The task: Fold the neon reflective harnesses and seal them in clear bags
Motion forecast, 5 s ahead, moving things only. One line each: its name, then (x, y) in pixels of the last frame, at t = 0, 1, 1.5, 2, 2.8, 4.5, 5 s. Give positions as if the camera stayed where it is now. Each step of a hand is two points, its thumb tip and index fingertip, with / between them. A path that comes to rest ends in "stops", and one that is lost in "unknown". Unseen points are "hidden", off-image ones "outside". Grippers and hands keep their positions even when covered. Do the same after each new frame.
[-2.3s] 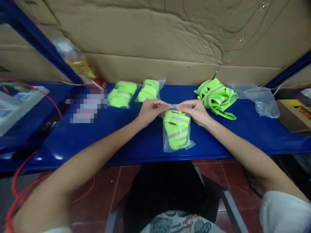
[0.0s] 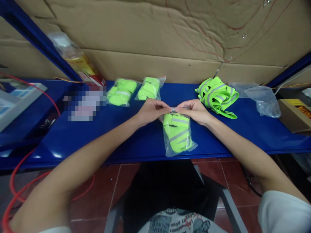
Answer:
neon harness in clear bag: (178, 133) (175, 137) (175, 137) (175, 112) (173, 94) (173, 87) (173, 87)
neon reflective harness: (220, 97) (220, 97) (220, 97) (220, 97) (220, 97) (187, 108) (167, 108)
left hand: (175, 111)/(172, 111) (173, 113)/(170, 115) (174, 112)/(162, 118) (164, 93)/(157, 102) (174, 114)/(177, 102) (163, 92)/(162, 96) (152, 79)/(167, 86)
right hand: (175, 113)/(175, 110) (175, 111)/(174, 110) (177, 108)/(175, 110) (194, 85)/(180, 101) (180, 100)/(178, 103) unknown

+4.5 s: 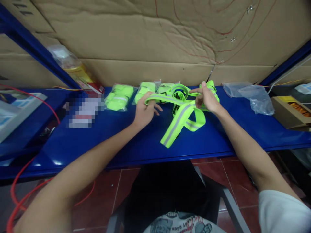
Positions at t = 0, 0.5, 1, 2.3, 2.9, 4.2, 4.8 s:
neon reflective harness: (182, 110) (162, 110) (167, 133) (163, 134) (173, 130) (166, 119) (167, 116)
left hand: (158, 96)/(158, 100) (146, 84)/(161, 90) (165, 108)/(158, 106) (157, 105)/(158, 109) (168, 134)/(170, 112) (121, 73)/(137, 85) (115, 71)/(133, 82)

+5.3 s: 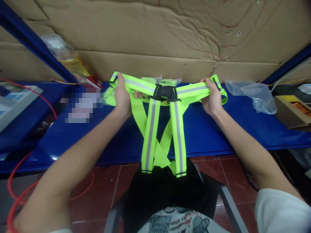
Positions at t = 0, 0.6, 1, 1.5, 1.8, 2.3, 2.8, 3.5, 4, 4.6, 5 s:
neon reflective harness: (164, 111) (168, 109) (166, 112) (166, 123) (167, 128) (172, 130) stops
left hand: (106, 68)/(132, 88) (119, 63)/(134, 71) (115, 64)/(133, 77) (164, 104)/(157, 102) (165, 116)/(167, 109) (166, 119)/(169, 116) (168, 120)/(168, 118) (172, 121)/(169, 117) (173, 128)/(169, 116) (170, 120)/(175, 113) (170, 119)/(175, 118)
right hand: (206, 77)/(201, 85) (213, 74)/(208, 76) (218, 71)/(208, 88) (181, 104)/(190, 99) (186, 96)/(194, 99) (179, 102)/(182, 101) (180, 107)/(185, 101) (180, 109)/(183, 102) (180, 105)/(186, 101) (179, 105)/(186, 102) (176, 112)/(180, 109)

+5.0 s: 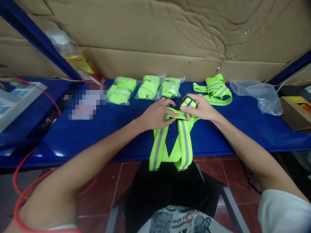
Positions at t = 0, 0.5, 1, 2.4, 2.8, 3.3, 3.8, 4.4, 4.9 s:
neon reflective harness: (175, 129) (174, 129) (174, 128) (174, 130) (174, 126) (176, 126) (177, 126) stops
left hand: (174, 118)/(178, 117) (181, 111)/(175, 111) (169, 108)/(160, 113) (166, 116)/(164, 111) (165, 110)/(165, 106) (164, 110)/(163, 108) (169, 111)/(171, 103) (164, 110)/(169, 107) (166, 110)/(164, 104)
right hand: (180, 111)/(184, 108) (175, 118)/(181, 115) (174, 122)/(175, 110) (181, 117)/(180, 113) (181, 112)/(177, 106) (182, 108)/(179, 106) (181, 109)/(178, 109) (181, 112)/(185, 108) (184, 110)/(185, 106)

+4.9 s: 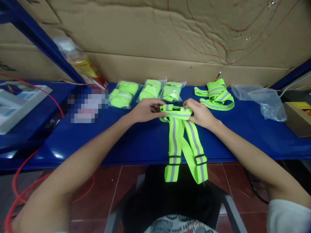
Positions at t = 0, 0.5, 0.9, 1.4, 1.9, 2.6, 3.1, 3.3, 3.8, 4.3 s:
neon reflective harness: (180, 129) (183, 129) (183, 128) (175, 126) (175, 126) (177, 124) (176, 122) (176, 122) (176, 117) (176, 119)
left hand: (167, 115)/(165, 108) (162, 116)/(163, 114) (173, 119)/(169, 108) (165, 117)/(168, 110) (168, 116)/(166, 104) (165, 117)/(165, 118) (170, 124)/(155, 115) (170, 124)/(168, 103) (169, 116)/(169, 107) (166, 119)/(171, 112)
right hand: (185, 114)/(186, 111) (186, 116)/(183, 109) (184, 115)/(188, 110) (184, 117)/(188, 115) (180, 119)/(183, 111) (185, 121)/(191, 114) (184, 124)/(185, 115) (183, 124)/(182, 115) (181, 120)/(184, 110) (182, 120)/(186, 116)

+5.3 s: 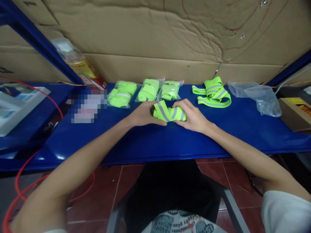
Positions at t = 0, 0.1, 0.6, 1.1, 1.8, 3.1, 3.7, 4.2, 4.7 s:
neon reflective harness: (169, 113) (169, 113) (169, 115) (170, 115) (174, 102) (165, 113) (163, 113) (165, 119) (168, 124)
clear plastic bag: (242, 89) (242, 89) (242, 89) (242, 89) (242, 89) (242, 89) (239, 82) (180, 87) (175, 91)
left hand: (165, 125)/(165, 112) (168, 126)/(166, 114) (165, 105)/(160, 115) (167, 106)/(166, 108) (170, 105)/(165, 98) (164, 98)/(163, 107) (163, 98)/(157, 110) (166, 101)/(159, 115) (175, 111)/(171, 118)
right hand: (176, 120)/(173, 108) (177, 120)/(173, 109) (178, 120)/(171, 110) (178, 119)/(172, 110) (172, 114)/(181, 98) (187, 96)/(189, 106) (233, 87)/(235, 85) (181, 103)/(180, 89) (175, 109)/(175, 107)

